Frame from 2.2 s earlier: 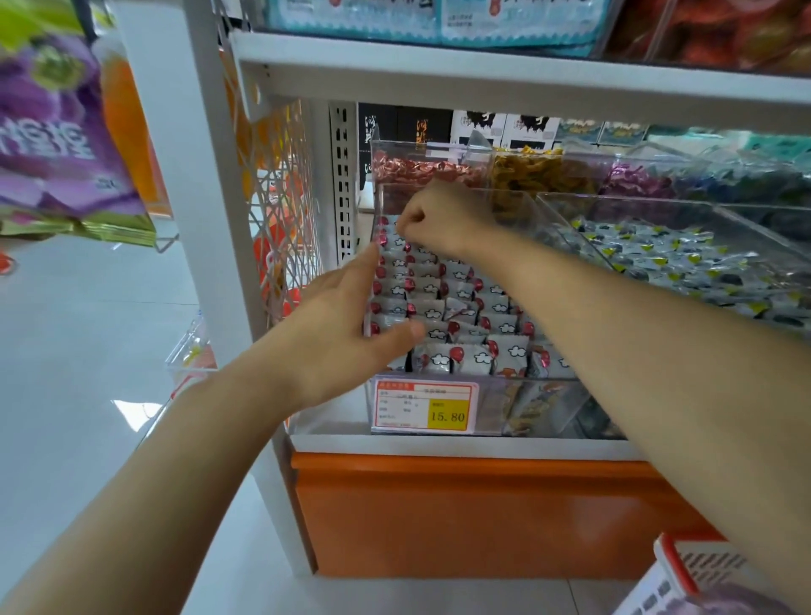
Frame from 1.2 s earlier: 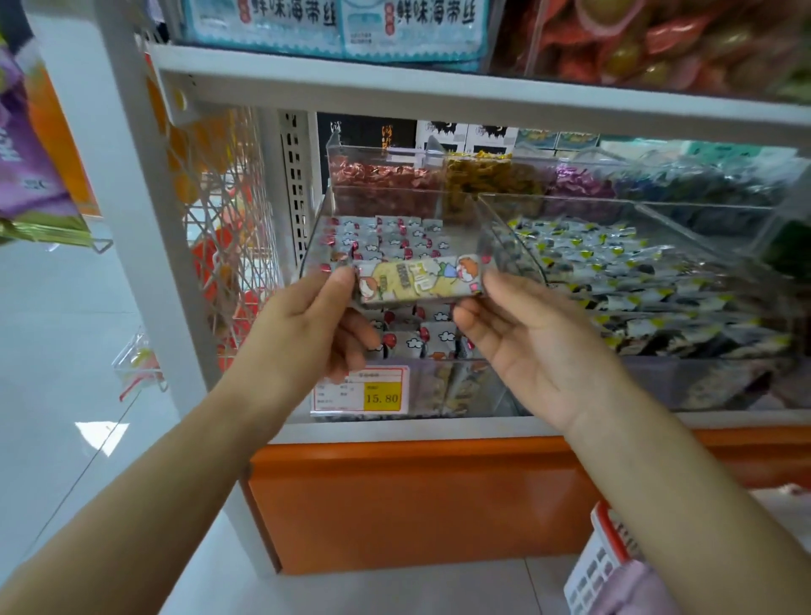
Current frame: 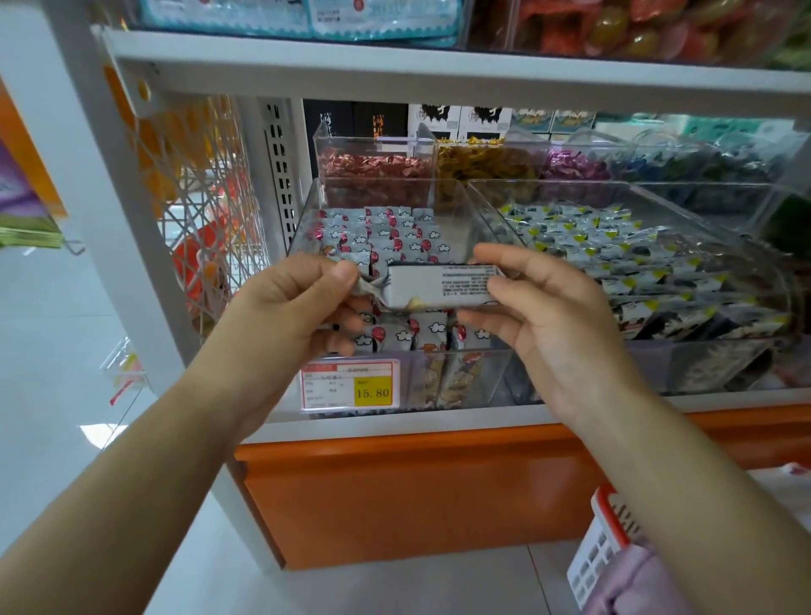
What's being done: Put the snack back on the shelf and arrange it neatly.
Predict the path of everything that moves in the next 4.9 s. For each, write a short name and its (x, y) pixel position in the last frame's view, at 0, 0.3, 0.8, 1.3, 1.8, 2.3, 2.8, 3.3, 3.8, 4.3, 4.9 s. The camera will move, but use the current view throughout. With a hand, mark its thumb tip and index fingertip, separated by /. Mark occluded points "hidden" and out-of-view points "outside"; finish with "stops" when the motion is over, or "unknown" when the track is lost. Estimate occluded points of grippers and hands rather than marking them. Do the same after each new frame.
white and yellow cartoon snack packet: (424, 287) (420, 297) (423, 319) (405, 335) (426, 344) (412, 276) (341, 214) (329, 230) hidden hidden hidden
white and yellow cartoon snack packet: hidden hidden hidden hidden hidden hidden hidden (330, 217) (331, 211) (408, 245) (403, 269)
left hand: (355, 270)/(372, 297) (376, 284)/(384, 267) (408, 318)/(404, 298) (386, 304)/(386, 319) (394, 336)/(401, 314) (353, 244)/(350, 228) (344, 284)/(299, 218) (349, 292)/(303, 216) (352, 293)/(303, 215) (351, 257)/(340, 252) (317, 257)/(341, 308)
right hand: (484, 281)/(471, 252) (458, 285)/(457, 278) (451, 279)/(454, 292) (436, 294)/(433, 303) (467, 315)/(451, 328) (448, 270)/(443, 245) (322, 196)/(346, 185) (335, 206)/(329, 216) (327, 182)/(329, 184) (470, 221)/(463, 228) (478, 291)/(470, 273)

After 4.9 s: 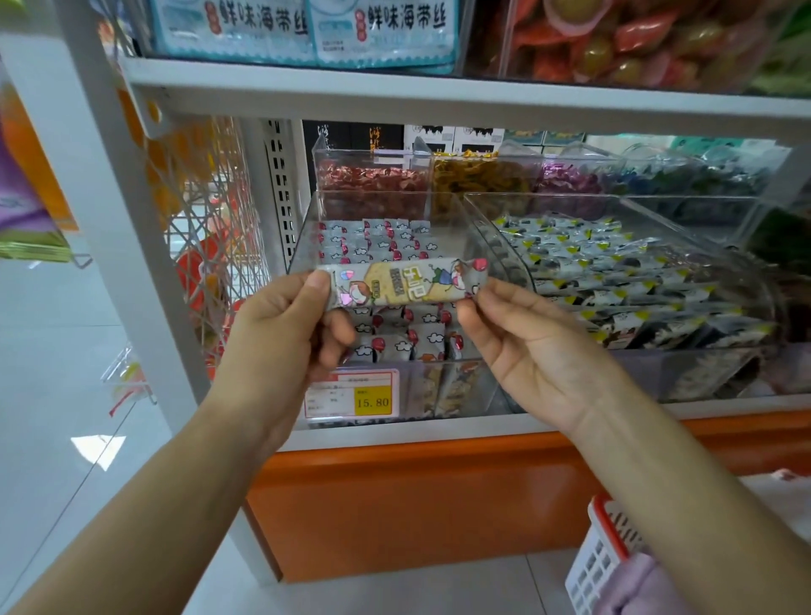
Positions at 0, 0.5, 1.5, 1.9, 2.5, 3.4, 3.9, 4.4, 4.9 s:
white and yellow cartoon snack packet: (403, 281) (420, 294) (413, 336) (396, 308) (426, 219) (414, 213) (334, 213) hidden hidden
white and yellow cartoon snack packet: hidden hidden hidden hidden hidden hidden hidden (331, 236) (331, 208)
left hand: (319, 270)/(344, 320) (355, 290)/(377, 282) (383, 304)/(377, 325) (355, 269)/(365, 298) (365, 266)/(350, 237) (392, 260)/(362, 259) (358, 274)/(334, 226) (339, 275)/(312, 221) (341, 274)/(315, 219)
right hand: (475, 302)/(468, 285) (479, 283)/(485, 299) (456, 301)/(444, 317) (442, 317)/(432, 268) (441, 204)/(448, 200) (428, 196)/(438, 193) (310, 205)/(328, 185) (326, 216)/(325, 236) (336, 171)/(340, 174)

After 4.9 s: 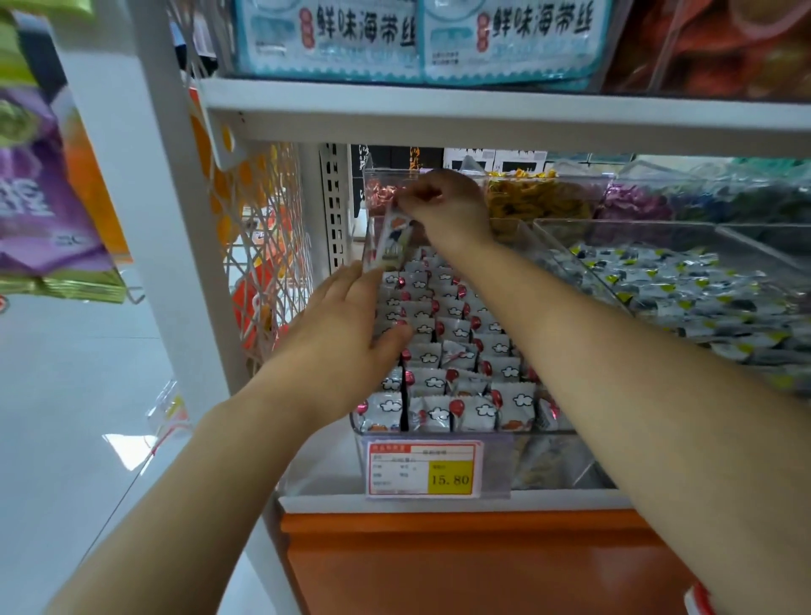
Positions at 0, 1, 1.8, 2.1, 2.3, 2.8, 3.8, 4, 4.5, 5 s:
white and yellow cartoon snack packet: (393, 237) (511, 319) (534, 348) (553, 371) (556, 384) (540, 383) (503, 338) (531, 293) (527, 257) (450, 231)
left hand: (410, 317)/(380, 253) (431, 303)/(447, 363) (484, 344)/(492, 328) (525, 377)/(528, 336) (543, 365)/(514, 364) (528, 364)/(506, 371) (457, 320)/(471, 311) (469, 290)/(440, 253) (461, 274)/(410, 278) (465, 299)/(434, 281)
right hand: (401, 198)/(404, 201) (591, 345)/(586, 313) (587, 338)/(570, 313) (587, 333)/(591, 353) (574, 338)/(586, 358) (573, 336)/(574, 361) (546, 352)/(542, 292) (568, 285)/(575, 252) (540, 237)/(564, 227) (460, 205)/(471, 208)

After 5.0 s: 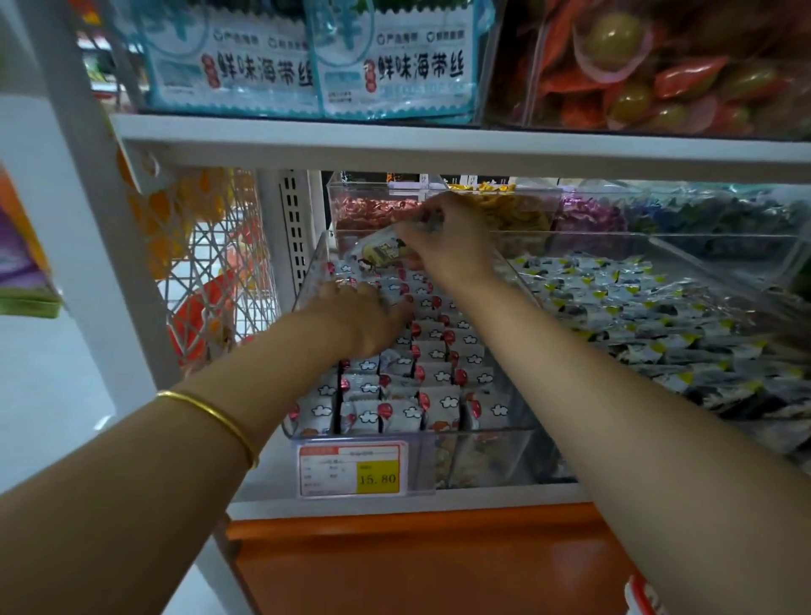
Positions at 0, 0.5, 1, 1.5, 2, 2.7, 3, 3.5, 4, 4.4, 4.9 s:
white and yellow cartoon snack packet: (390, 245) (335, 272) hidden hidden hidden hidden hidden hidden hidden hidden hidden
white and yellow cartoon snack packet: hidden hidden (331, 264) (330, 236) (437, 334) (427, 344) (433, 348) (431, 391) (418, 410) (419, 412) (437, 403)
left hand: (409, 308)/(385, 291) (348, 324)/(317, 267) (346, 323)/(322, 264) (343, 319)/(323, 264) (381, 328)/(378, 352) (351, 334)/(370, 360) (360, 363)/(392, 313) (409, 380)/(417, 340) (398, 360)/(389, 394) (390, 368)/(397, 384) (391, 370)/(406, 354)
right hand: (398, 220)/(410, 222) (333, 265)/(347, 263) (349, 241)/(354, 253) (357, 187)/(359, 195) (517, 280)/(508, 290) (506, 340)/(505, 328) (491, 332)/(493, 327) (479, 331)/(472, 357) (461, 343)/(451, 359) (465, 347)/(452, 364) (486, 350)/(467, 377)

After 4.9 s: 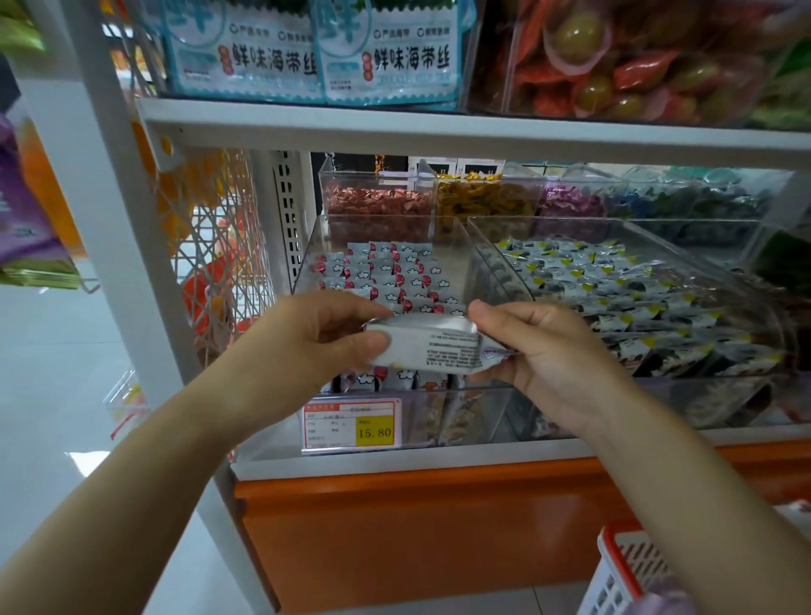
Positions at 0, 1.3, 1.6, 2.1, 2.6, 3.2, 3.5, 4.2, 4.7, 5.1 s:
white and yellow cartoon snack packet: (428, 345) (435, 233) (384, 212) (333, 235) (325, 250) hidden hidden hidden hidden hidden
white and yellow cartoon snack packet: (395, 379) (395, 379) (395, 379) (395, 379) (395, 379) (395, 379) (360, 374) (414, 313) (408, 303) (412, 307)
left hand: (387, 332)/(400, 316) (384, 278)/(366, 290) (385, 264)/(353, 264) (390, 276)/(366, 253) (369, 292)/(347, 275) (365, 396)/(345, 311) (369, 392)/(346, 305) (372, 332)/(379, 306) (338, 301)/(365, 311) (347, 318)/(368, 324)
right hand: (470, 312)/(454, 337) (441, 237)/(454, 218) (388, 206)/(410, 188) (339, 239)/(339, 222) (373, 217)/(349, 215) (337, 372)/(341, 369) (338, 341)/(347, 352) (480, 276)/(460, 277) (482, 304)/(470, 292) (478, 303)/(473, 291)

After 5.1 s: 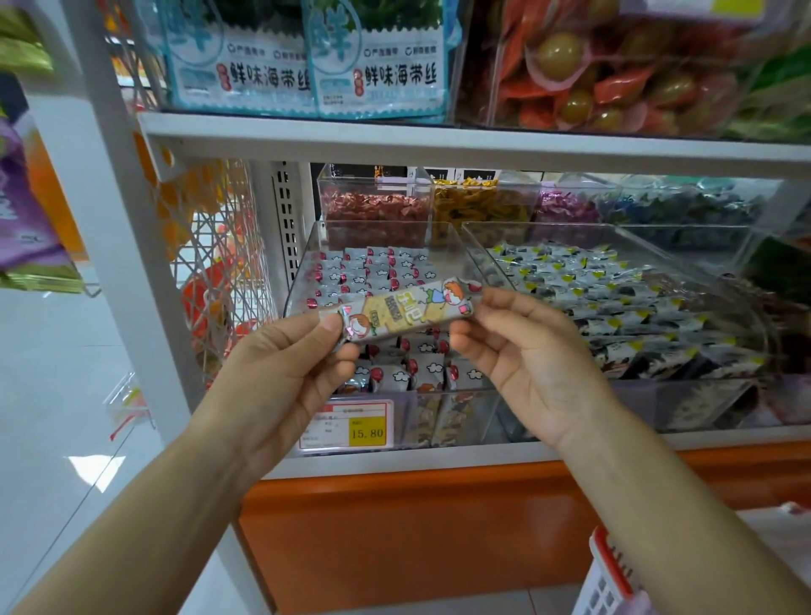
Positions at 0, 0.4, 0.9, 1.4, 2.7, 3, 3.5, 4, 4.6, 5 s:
white and yellow cartoon snack packet: (403, 311) (426, 320) (411, 335) (414, 363) (396, 316) (383, 343) (346, 379) (383, 379) stops
white and yellow cartoon snack packet: hidden hidden hidden hidden hidden hidden hidden (351, 351) (406, 298) (408, 297)
left hand: (340, 321)/(361, 327) (360, 333)/(389, 298) (381, 333)/(384, 294) (397, 344)/(378, 358) (331, 298)/(344, 296) (321, 343)/(334, 319) (315, 338)/(330, 303) (310, 336)/(329, 300) (340, 297)/(360, 309) (349, 310)/(355, 315)
right hand: (467, 307)/(462, 295) (494, 289)/(486, 300) (449, 322)/(433, 302) (432, 320)/(433, 342) (423, 306)/(429, 273) (397, 318)/(403, 291) (322, 370)/(340, 367) (334, 326)/(338, 331) (463, 279)/(450, 277) (473, 311)/(470, 291)

